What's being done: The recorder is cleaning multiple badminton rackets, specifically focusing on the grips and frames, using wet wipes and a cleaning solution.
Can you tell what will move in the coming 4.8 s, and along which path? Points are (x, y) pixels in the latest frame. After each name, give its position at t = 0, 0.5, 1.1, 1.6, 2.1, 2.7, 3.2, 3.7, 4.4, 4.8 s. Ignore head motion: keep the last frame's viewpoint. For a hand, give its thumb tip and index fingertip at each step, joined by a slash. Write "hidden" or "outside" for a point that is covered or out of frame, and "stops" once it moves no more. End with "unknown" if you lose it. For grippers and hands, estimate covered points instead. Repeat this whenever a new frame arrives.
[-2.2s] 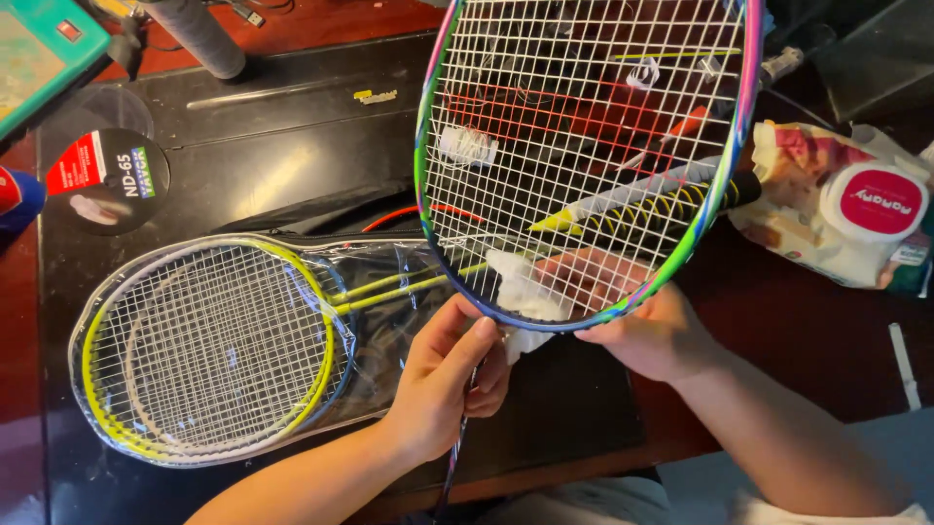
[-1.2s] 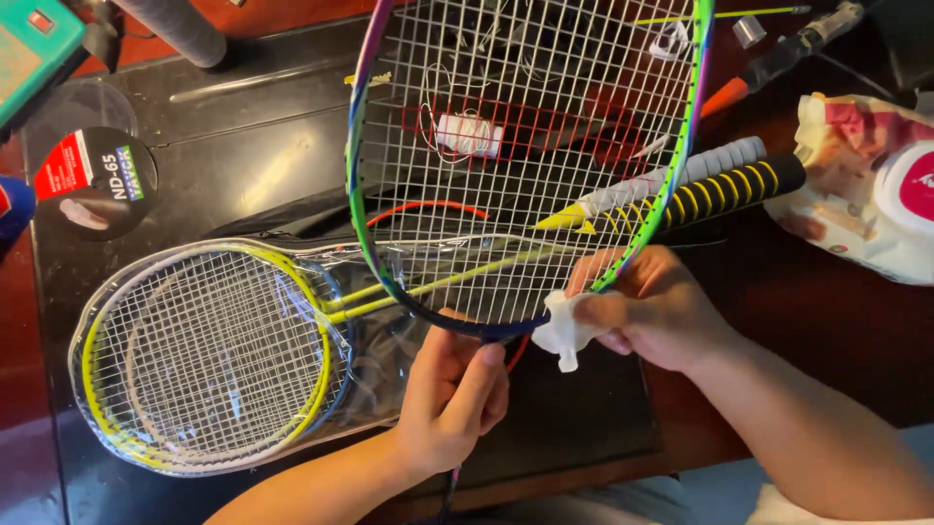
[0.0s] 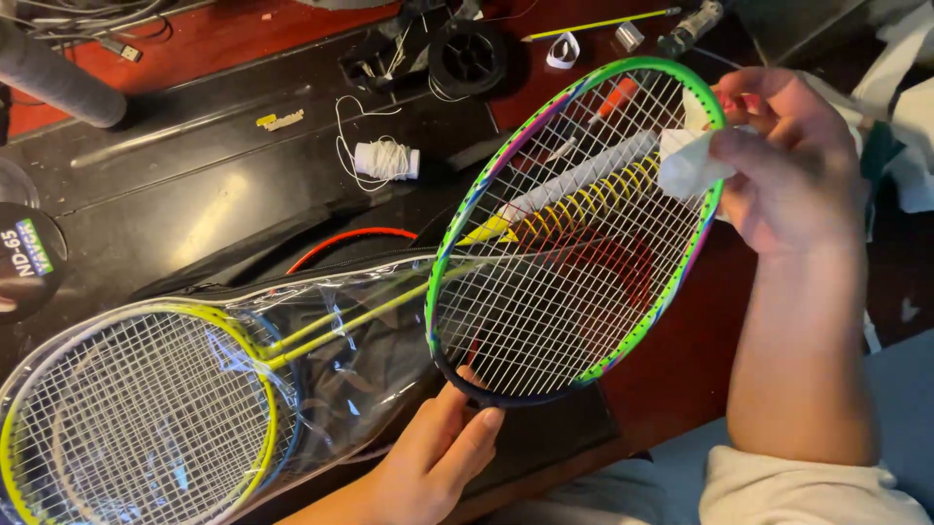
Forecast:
green and navy racket with light blue grip: (569, 248) (593, 275) (604, 326) (600, 306) (575, 246) (576, 255) (539, 218) (529, 210) (268, 304) outside
white wet wipe: (689, 157) (665, 159) (548, 307) (592, 239) (411, 346) (419, 239) (477, 353) (450, 349) (475, 353) outside
left hand: (494, 421)/(511, 387) (509, 418)/(515, 389) (516, 432)/(519, 410) (508, 421)/(517, 397) (481, 404)/(493, 380) (493, 386)/(499, 370) (488, 387)/(490, 353) (482, 385)/(486, 332) (275, 339)/(332, 339) unknown
right hand: (717, 150)/(734, 100) (674, 124)/(679, 98) (517, 292)/(497, 274) (573, 209)/(514, 192) (449, 420)/(401, 386) (464, 293)/(424, 262) (533, 417)/(469, 382) (500, 404)/(455, 377) (512, 349)/(499, 330) outside

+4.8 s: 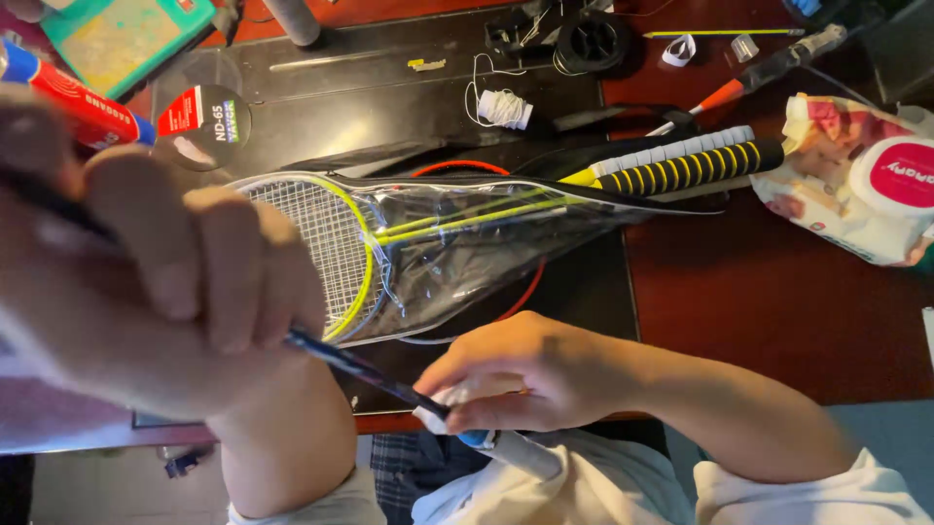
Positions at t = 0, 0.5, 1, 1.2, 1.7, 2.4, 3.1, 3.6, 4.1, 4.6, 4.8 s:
green and navy racket with light blue grip: (314, 347) (303, 390) (376, 232) (357, 242) (346, 271) (354, 276) (349, 286) (343, 282) (350, 279) (365, 272) (363, 272)
white wet wipe: (442, 408) (527, 298) (607, 261) (625, 249) (693, 170) (540, 202) (499, 215) (516, 185) (587, 147) (609, 130) (591, 124)
left hand: outside/(61, 180) (10, 409)/(27, 433) (288, 218)/(324, 224) (457, 308)/(432, 281) (490, 254)/(465, 240) (497, 267)/(451, 268) (485, 273)/(446, 274) (477, 252)/(442, 252) (475, 250)/(430, 263) stops
right hand: (458, 429)/(426, 395) (527, 310)/(520, 291) (636, 249)/(604, 216) (646, 238)/(615, 210) (706, 180)/(692, 147) (566, 252)/(547, 209) (519, 252)/(506, 229) (529, 225)/(516, 203) (588, 185)/(570, 168) (613, 159)/(607, 160) (600, 164)/(594, 151)

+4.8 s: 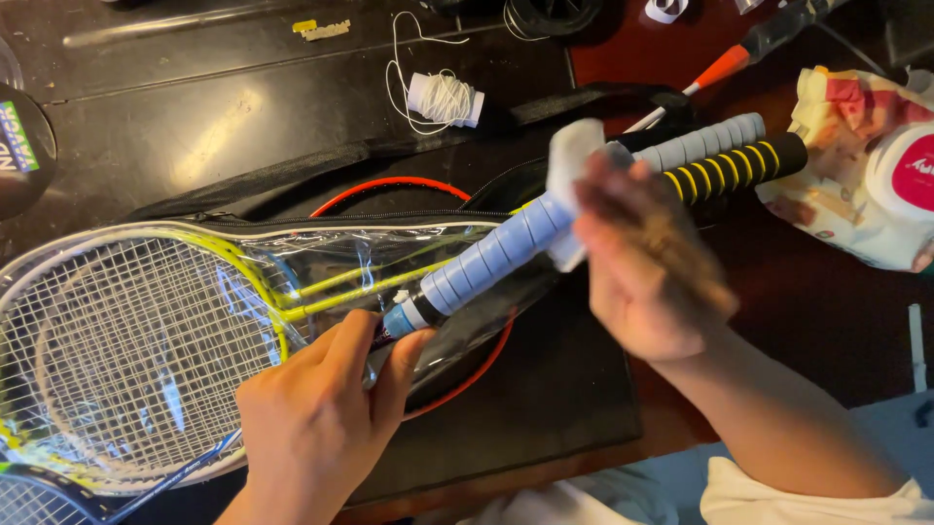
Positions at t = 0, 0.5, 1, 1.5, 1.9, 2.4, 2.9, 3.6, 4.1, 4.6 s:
green and navy racket with light blue grip: (277, 408) (291, 405) (343, 372) (362, 378) (354, 377) (359, 366) (358, 355) (378, 365) (368, 365) (367, 368)
white wet wipe: (572, 175) (538, 201) (637, 186) (552, 242) (562, 239) (559, 204) (554, 225) (542, 187) (583, 168) (520, 237)
left hand: (422, 335)/(366, 365) (427, 336)/(377, 360) (414, 353)/(395, 305) (413, 377)/(395, 331) (417, 373)/(379, 367) (426, 344)/(383, 358) (416, 334)/(377, 344) (439, 342)/(401, 348) (430, 338)/(391, 347) (433, 349)/(399, 333)
right hand: (585, 225)/(581, 216) (556, 240)/(555, 236) (679, 198)/(677, 166) (603, 295)/(598, 268) (606, 252)/(604, 230) (566, 254)/(572, 237) (554, 252)/(558, 245) (571, 213)/(557, 210) (596, 214)/(583, 219) (509, 288)/(508, 263)

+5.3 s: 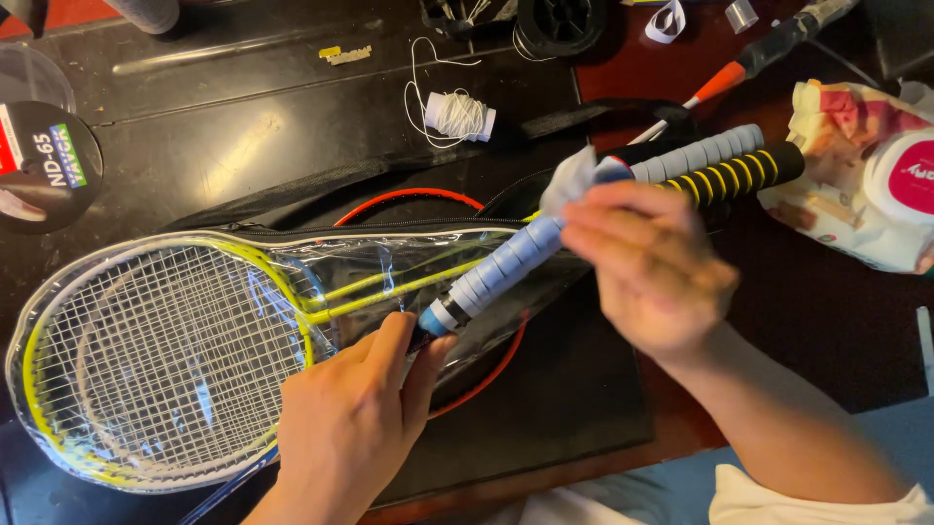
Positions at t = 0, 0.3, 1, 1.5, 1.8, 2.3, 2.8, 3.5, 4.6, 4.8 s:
green and navy racket with light blue grip: (387, 362) (399, 365) (399, 356) (367, 354) (341, 370) (291, 410) (229, 454) (259, 185) (266, 142) (263, 155)
white wet wipe: (572, 181) (492, 258) (468, 300) (566, 205) (500, 287) (556, 186) (714, 80) (743, 136) (700, 206) (699, 206)
yellow racket with black striped grip: (394, 292) (394, 292) (394, 292) (394, 292) (394, 292) (394, 292) (394, 292) (394, 292) (416, 269) (431, 260)
clear and black racket bag: (350, 309) (350, 309) (350, 309) (350, 309) (350, 309) (350, 309) (350, 309) (350, 309) (350, 309) (400, 318)
left hand: (444, 346)/(407, 342) (458, 348)/(421, 349) (442, 366)/(424, 343) (442, 329)/(400, 338) (434, 328)/(392, 343) (437, 329)/(385, 345) (467, 355)/(411, 365) (517, 132)/(463, 125) (465, 156)/(455, 114) (471, 248)/(450, 230)
right hand: (580, 226)/(569, 224) (512, 321)/(499, 294) (477, 396)/(451, 373) (596, 222)/(596, 214) (495, 322)/(493, 330) (624, 214)/(633, 212) (731, 125)/(767, 104) (799, 107)/(793, 89) (664, 225)/(651, 177) (665, 231)/(653, 181)

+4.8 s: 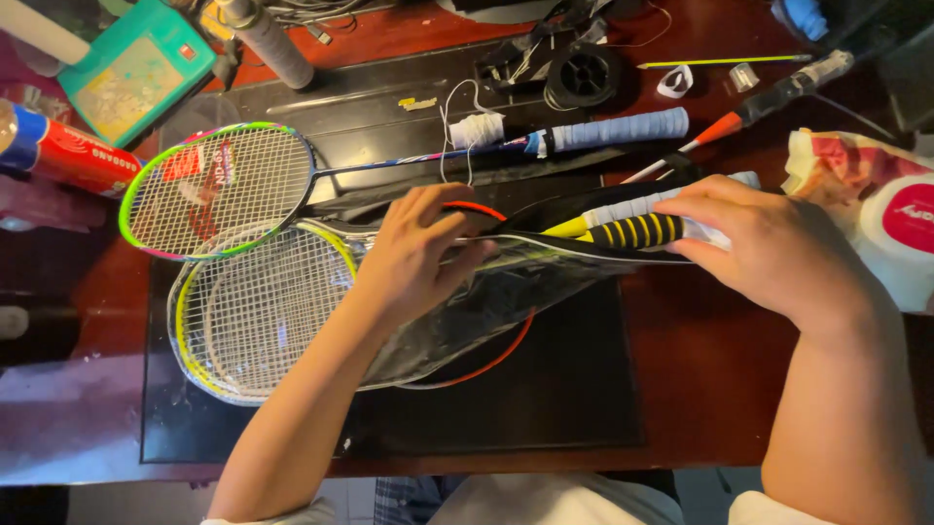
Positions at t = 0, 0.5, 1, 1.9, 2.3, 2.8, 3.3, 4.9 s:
white wet wipe: (705, 233) (706, 222) (717, 231) (697, 248) (604, 223) (606, 234) hidden (734, 231)
yellow racket with black striped grip: (467, 262) (481, 263) (451, 286) (462, 302) (464, 301) (457, 319) (465, 332) (566, 312)
clear and black racket bag: (438, 306) (436, 317) (423, 329) (413, 341) (412, 355) (417, 361) (420, 353) (444, 371)
left hand: (490, 249)/(473, 232) (473, 295)/(455, 284) (391, 282)/(361, 266) (398, 319)/(362, 311) (396, 325)/(360, 326) (373, 319)/(336, 309) (391, 308)/(348, 294) (524, 370)/(494, 325)
right hand: (673, 254)/(662, 209) (673, 234)/(662, 190) (686, 246)/(671, 202) (673, 263)/(658, 217) (605, 274)/(588, 219) (611, 282)/(596, 243) (607, 322)/(615, 288) (729, 279)/(725, 253)

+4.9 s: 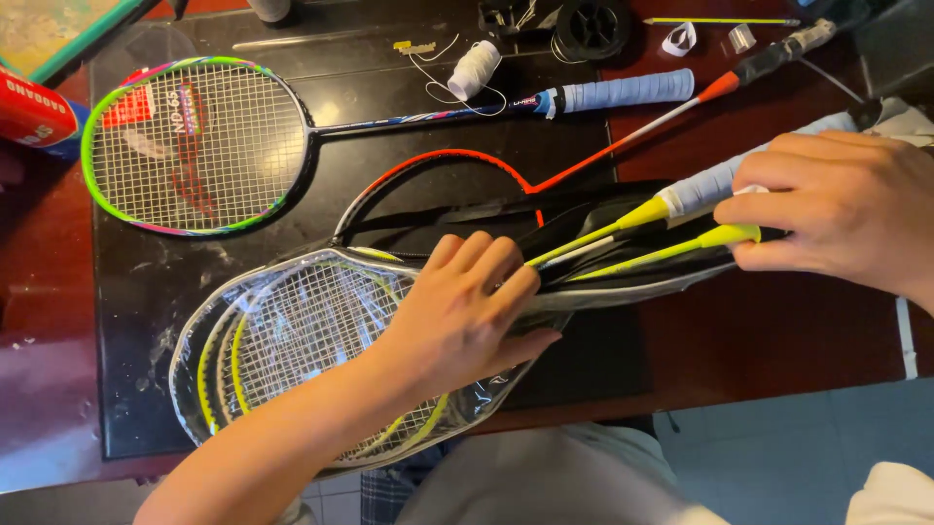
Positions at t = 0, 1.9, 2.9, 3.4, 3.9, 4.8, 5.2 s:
white wet wipe: (750, 193) hidden (639, 175) (556, 223) (714, 147) (658, 147) (581, 191)
yellow racket with black striped grip: (584, 277) hidden (328, 282) (399, 270) (447, 249) (456, 265) (465, 262)
clear and black racket bag: (445, 343) (515, 316) stops
left hand: (548, 339)/(516, 292) (266, 154)/(284, 134) (483, 250)/(468, 232) (475, 250)/(464, 233) (469, 245)/(461, 223) (460, 262)/(458, 231) (457, 266)/(457, 233)

